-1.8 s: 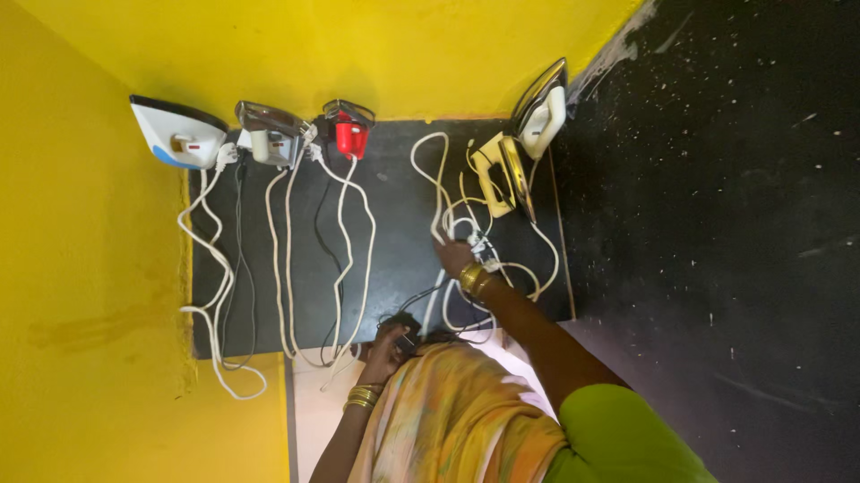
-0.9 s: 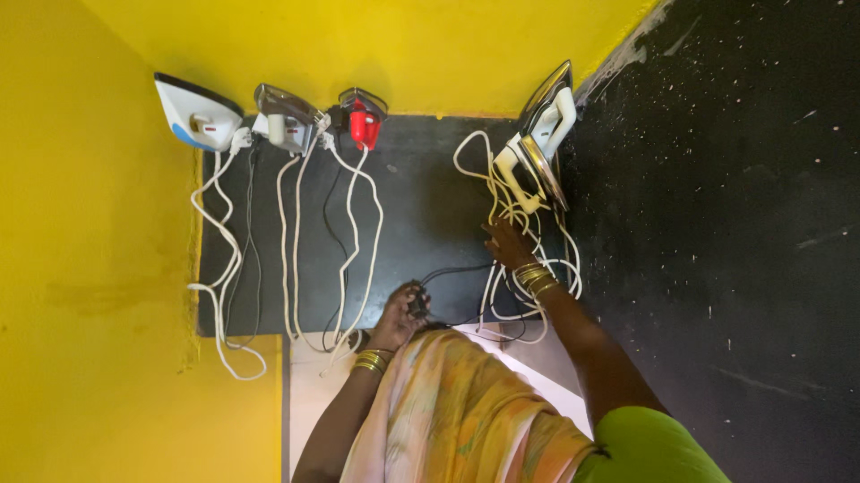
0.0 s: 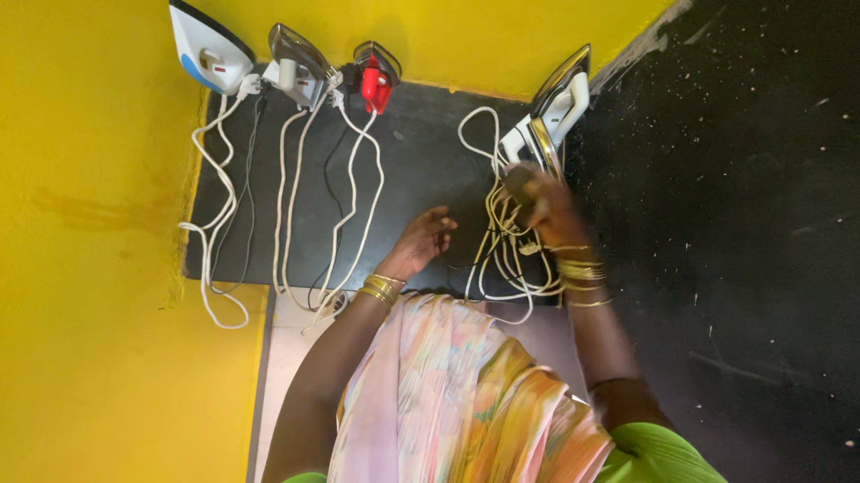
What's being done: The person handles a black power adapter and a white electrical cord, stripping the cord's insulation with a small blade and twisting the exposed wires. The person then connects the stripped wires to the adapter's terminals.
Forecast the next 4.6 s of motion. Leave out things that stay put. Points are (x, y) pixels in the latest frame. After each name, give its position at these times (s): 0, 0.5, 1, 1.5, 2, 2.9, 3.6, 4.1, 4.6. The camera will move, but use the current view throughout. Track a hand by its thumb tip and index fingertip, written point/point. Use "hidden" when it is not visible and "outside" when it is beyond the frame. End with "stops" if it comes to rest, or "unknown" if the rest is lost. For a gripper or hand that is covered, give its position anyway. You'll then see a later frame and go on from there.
black power adapter with thin cable: (521, 185) (723, 131) (841, 101) (842, 102) hidden hidden hidden (599, 193) (388, 234)
small beige wiping cloth: hidden (720, 192) (799, 183) (810, 178) hidden hidden hidden (647, 185) (407, 207)
left hand: (447, 221)/(447, 209) (518, 139)/(521, 107) (501, 52)/(513, 45) (453, 25)/(446, 28) (371, 103)/(373, 95) (457, 114)/(461, 114) (659, 55)/(653, 51) (461, 117)/(495, 84) (368, 208)/(404, 202)
right hand: (536, 181)/(511, 170) (753, 145)/(724, 85) outside outside/(812, 153) outside outside outside (582, 241)/(588, 151) (393, 219)/(386, 195)

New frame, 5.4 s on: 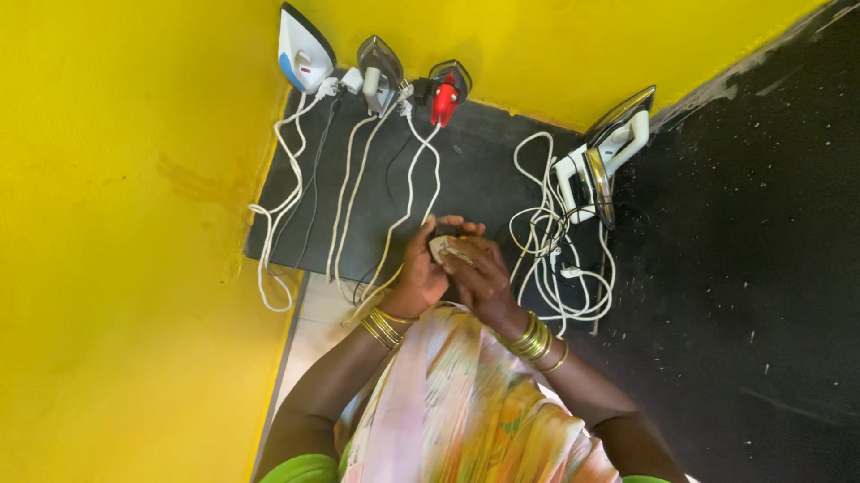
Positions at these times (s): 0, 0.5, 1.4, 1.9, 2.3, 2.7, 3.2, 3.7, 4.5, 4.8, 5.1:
black power adapter with thin cable: (442, 236) (427, 245) (417, 236) (427, 222) (415, 217) (413, 213) (431, 213) (427, 220) (424, 223) (431, 233) (424, 230)
small beige wiping cloth: (445, 248) (428, 257) (417, 262) (435, 229) (420, 231) (418, 232) (446, 218) (437, 220) (433, 226) stops
left hand: (430, 222)/(455, 226) (419, 221)/(441, 225) (406, 214)/(430, 218) (415, 202)/(444, 204) (399, 193)/(427, 200) (382, 191)/(423, 193) (406, 216)/(440, 188) (403, 216)/(427, 182) (404, 213)/(430, 205) (410, 207)/(429, 207) (410, 207)/(426, 218)
right hand: (448, 268)/(444, 252) (440, 269)/(432, 253) (435, 274)/(418, 262) (447, 244)/(434, 226) (433, 242)/(422, 228) (429, 246)/(419, 232) (458, 237)/(445, 220) (451, 241)/(439, 224) (450, 233)/(438, 221) stops

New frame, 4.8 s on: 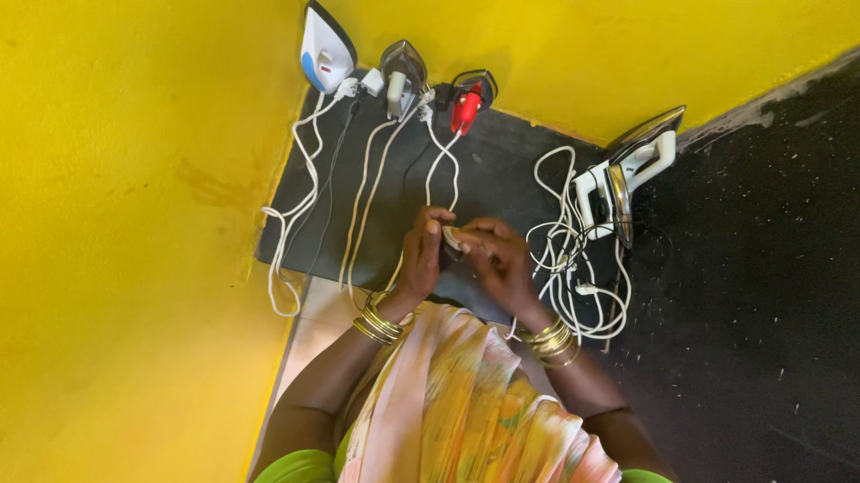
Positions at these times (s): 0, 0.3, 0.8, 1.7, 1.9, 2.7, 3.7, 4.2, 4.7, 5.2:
black power adapter with thin cable: (450, 248) (443, 244) (444, 237) (447, 245) (450, 243) (451, 254) (453, 241) (443, 231) (455, 234) (453, 229)
small beige wiping cloth: (453, 237) (450, 243) (441, 256) (459, 253) (461, 249) (462, 244) (468, 244) (461, 239) (462, 255) (456, 250)
left hand: (431, 222)/(449, 221) (431, 221)/(445, 231) (422, 207)/(443, 220) (429, 209)/(455, 228) (438, 212)/(460, 230) (447, 218)/(458, 226) (449, 207)/(480, 209) (421, 189)/(450, 207) (451, 205)/(453, 211) (441, 200)/(454, 210)
right hand: (471, 245)/(459, 231) (466, 249)/(456, 236) (453, 269)/(444, 258) (474, 256)/(462, 246) (476, 255)/(469, 245) (471, 254)/(469, 241) (479, 259)/(477, 243) (467, 252)/(463, 240) (469, 262)/(466, 251) (462, 254)/(458, 244)

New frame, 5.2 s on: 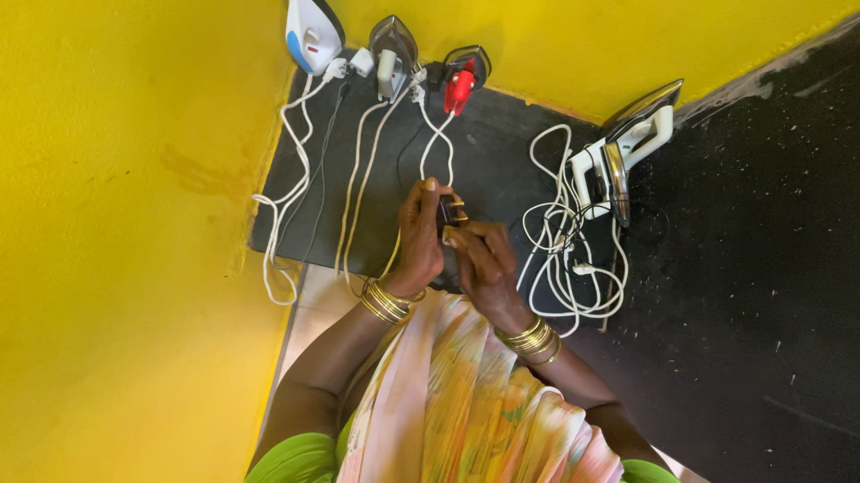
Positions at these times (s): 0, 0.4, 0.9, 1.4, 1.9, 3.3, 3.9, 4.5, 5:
black power adapter with thin cable: (446, 215) (448, 210) (446, 214) (444, 217) (445, 229) (433, 228) (402, 237) (409, 220) (412, 228)
small beige wiping cloth: (450, 236) (471, 237) (462, 230) (452, 237) (473, 225) (447, 242) (484, 227) (458, 244) (432, 261)
left hand: (434, 185)/(447, 195) (431, 180)/(448, 187) (433, 183)/(448, 191) (427, 179)/(444, 195) (432, 184)/(446, 204) (419, 188)/(437, 208) (402, 210)/(406, 215) (404, 189)/(405, 194) (405, 197)/(405, 202)
right hand: (456, 240)/(452, 230) (479, 240)/(475, 229) (469, 235)/(464, 226) (461, 242)/(456, 230) (480, 228)/(475, 217) (456, 250)/(452, 236) (483, 223)/(480, 205) (455, 253)/(461, 236) (431, 266)/(429, 252)

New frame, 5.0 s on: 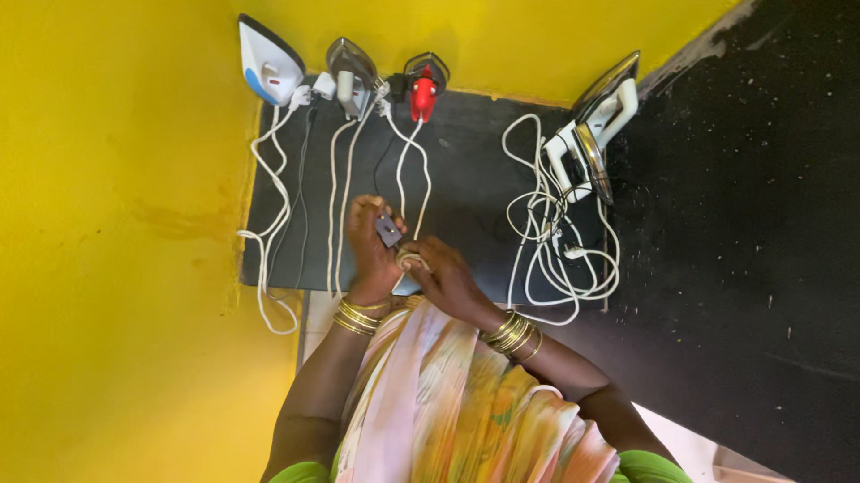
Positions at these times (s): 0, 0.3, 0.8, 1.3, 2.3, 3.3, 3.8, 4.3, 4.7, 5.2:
black power adapter with thin cable: (387, 229) (324, 219) (379, 259) (270, 256) (309, 258) (359, 245) (343, 238) (366, 258) (385, 272) (387, 260)
small beige wiping cloth: (410, 258) (427, 271) (430, 245) (438, 248) (454, 249) (447, 260) (453, 258) (535, 219) (558, 217) (502, 225)
left hand: (375, 200)/(377, 205) (297, 189)/(306, 193) (407, 261)/(414, 250) (246, 226)/(255, 228) (310, 219)/(309, 222) (353, 202)/(363, 222) (329, 196)/(344, 212) (374, 220)/(374, 206) (393, 239)/(399, 239) (381, 222)/(389, 237)
right hand: (409, 263)/(406, 250) (430, 269)/(425, 260) (432, 246)/(431, 235) (441, 247)/(435, 237) (456, 250)/(450, 236) (443, 253)/(437, 255) (458, 255)/(445, 244) (549, 207)/(533, 209) (571, 209)/(563, 207) (517, 221)/(506, 213)

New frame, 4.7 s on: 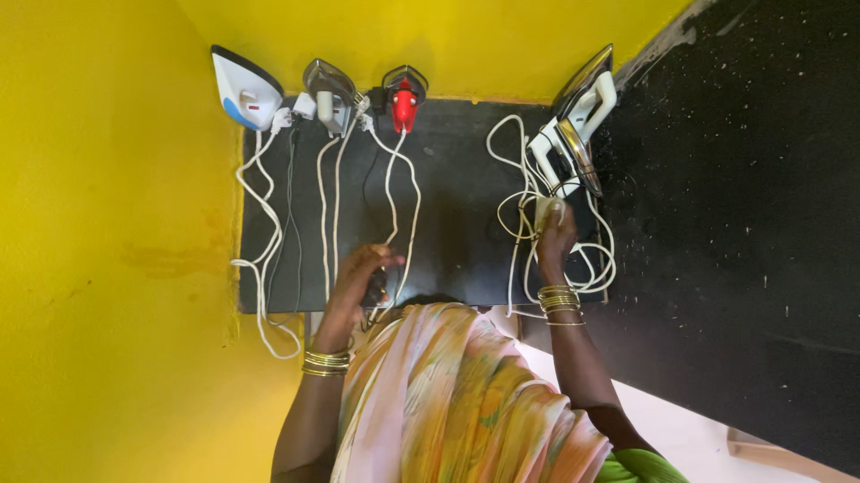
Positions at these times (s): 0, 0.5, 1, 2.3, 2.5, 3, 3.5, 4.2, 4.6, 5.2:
black power adapter with thin cable: (375, 284) (376, 273) (395, 254) (370, 256) (333, 250) (315, 243) (323, 242) (367, 263) (338, 263) (390, 287)
small beige wiping cloth: (547, 213) (489, 227) (434, 244) (393, 268) (406, 270) (415, 262) (388, 273) (406, 255) (401, 267) (425, 248)
left hand: (380, 252)/(387, 250) (366, 236)/(376, 250) (385, 238)/(382, 232) (356, 234)/(348, 231) (314, 230)/(312, 226) (288, 232)/(295, 225) (300, 225)/(297, 221) (390, 261)/(392, 244) (316, 232)/(329, 239) (399, 259)/(409, 251)
right hand: (558, 204)/(551, 202) (503, 222)/(492, 214) (446, 236)/(437, 227) (394, 270)/(392, 262) (409, 271)/(406, 264) (411, 248)/(400, 251) (385, 266)/(382, 263) (406, 251)/(403, 245) (400, 263)/(399, 260) (427, 237)/(428, 237)

